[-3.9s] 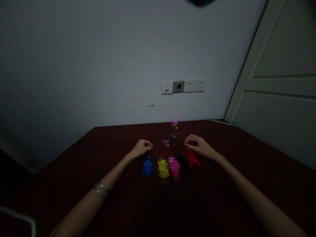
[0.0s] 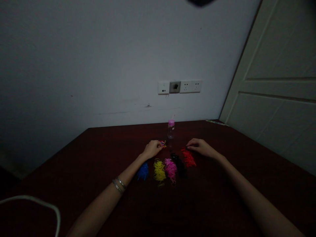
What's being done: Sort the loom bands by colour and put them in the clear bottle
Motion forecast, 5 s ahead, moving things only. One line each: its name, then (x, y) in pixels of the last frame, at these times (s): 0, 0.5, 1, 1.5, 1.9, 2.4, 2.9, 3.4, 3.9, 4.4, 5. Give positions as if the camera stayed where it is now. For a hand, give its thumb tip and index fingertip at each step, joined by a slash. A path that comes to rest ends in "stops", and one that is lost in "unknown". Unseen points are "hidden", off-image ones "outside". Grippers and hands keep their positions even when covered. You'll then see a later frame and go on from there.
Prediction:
red loom band: hidden (163, 139) (161, 137) (161, 138) (159, 136) (158, 134) (176, 148) (186, 152) hidden hidden hidden
left hand: (162, 147)/(163, 148) (161, 139)/(162, 141) (160, 138)/(161, 139) (159, 139)/(160, 140) (156, 136)/(157, 137) (155, 135)/(155, 136) (172, 148)/(175, 150) (183, 152)/(184, 152) (162, 139)/(164, 139) (146, 140)/(148, 139) (146, 141)/(149, 140)
right hand: (188, 148)/(187, 148) (176, 141)/(173, 139) (163, 142)/(161, 140) (164, 141)/(164, 141) (167, 140)/(165, 137) (171, 135)/(169, 134) (175, 129)/(172, 128) (175, 130)/(172, 128) (174, 134)/(172, 133) (171, 146)/(168, 145) (170, 146)/(167, 147)

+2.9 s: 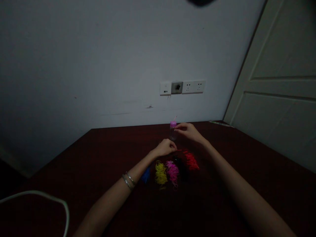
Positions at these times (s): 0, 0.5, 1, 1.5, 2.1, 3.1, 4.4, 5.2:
red loom band: (179, 150) (188, 154) hidden hidden hidden hidden hidden hidden
red loom band: hidden hidden hidden hidden (169, 146) (167, 136) (185, 147) hidden
left hand: (174, 149)/(177, 151) (185, 154)/(187, 154) (164, 141)/(166, 140) (148, 141)/(150, 140) (148, 142)/(150, 141) (153, 141)/(155, 141) (150, 143)/(152, 143) (156, 145)/(156, 144)
right hand: (177, 131)/(174, 129) (177, 131)/(174, 130) (177, 135)/(174, 135) (173, 147)/(170, 147) (172, 148)/(169, 148) (171, 136)/(169, 136) (189, 146)/(188, 147) (190, 150)/(188, 150)

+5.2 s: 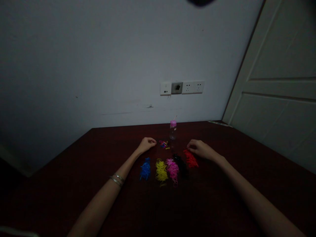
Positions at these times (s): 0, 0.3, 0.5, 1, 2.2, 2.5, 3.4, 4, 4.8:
yellow loom band: (167, 148) (167, 148) (167, 148) (167, 148) (166, 145) (162, 132) (159, 158) hidden hidden
left hand: (156, 144)/(156, 143) (166, 149)/(167, 148) (166, 149)/(166, 148) (165, 148)/(165, 150) (164, 145)/(164, 147) (159, 132)/(160, 134) (156, 157)/(158, 158) (157, 158)/(158, 159) (144, 142)/(145, 146)

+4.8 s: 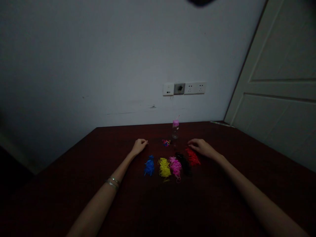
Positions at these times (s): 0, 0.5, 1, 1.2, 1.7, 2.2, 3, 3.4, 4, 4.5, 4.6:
black loom band: hidden hidden (171, 141) (171, 140) (171, 138) (169, 129) (178, 150) hidden hidden hidden hidden
left hand: (148, 141)/(148, 145) (147, 142)/(148, 145) (147, 142)/(148, 145) (147, 142)/(148, 145) (147, 142)/(148, 145) (147, 143)/(148, 145) (147, 142)/(148, 145) (147, 143)/(148, 145) (156, 143)/(157, 143) (161, 141)/(161, 140) (161, 140)/(162, 140)
right hand: (190, 146)/(188, 145) (177, 143)/(175, 140) (174, 142)/(172, 141) (174, 142)/(172, 141) (175, 138)/(174, 138) (171, 128)/(170, 128) (182, 150)/(180, 152) (183, 150)/(180, 151) (190, 146)/(189, 147) stops

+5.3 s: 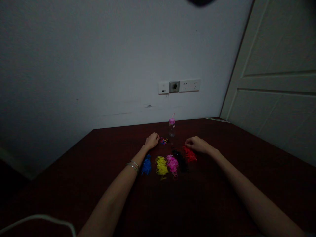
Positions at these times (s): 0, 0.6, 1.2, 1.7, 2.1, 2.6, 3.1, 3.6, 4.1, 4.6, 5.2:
pink loom band: (161, 138) (155, 125) (168, 153) (170, 156) hidden hidden hidden hidden hidden hidden hidden
left hand: (159, 138)/(159, 139) (152, 125)/(153, 127) (165, 151)/(166, 153) (168, 157)/(169, 158) (163, 147)/(164, 147) (152, 141)/(153, 141) (152, 143)/(154, 142) (152, 143)/(154, 143) (152, 143)/(154, 143) (159, 145)/(159, 143) (160, 144)/(160, 143)
right hand: (188, 146)/(186, 147) (187, 146)/(187, 147) (189, 144)/(188, 145) (190, 144)/(189, 145) (191, 144)/(189, 145) (191, 144)/(190, 145) (172, 157)/(170, 156) (171, 159)/(169, 159) (171, 157)/(170, 158) (176, 147)/(175, 147) (178, 145)/(177, 146)

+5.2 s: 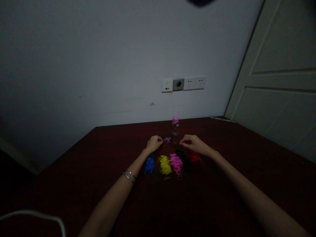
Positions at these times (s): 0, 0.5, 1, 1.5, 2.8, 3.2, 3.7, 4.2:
blue loom band: (164, 142) (164, 141) (161, 139) (152, 150) hidden hidden hidden hidden
left hand: (162, 142)/(163, 142) (161, 142)/(162, 142) (157, 138)/(158, 139) (150, 149)/(150, 149) (152, 139)/(151, 143) stops
right hand: (182, 144)/(180, 145) (183, 144)/(181, 145) (185, 144)/(183, 144) (185, 144)/(183, 144) (177, 142)/(176, 143) (169, 143)/(167, 143) (168, 143)/(167, 144) (170, 137)/(170, 138)

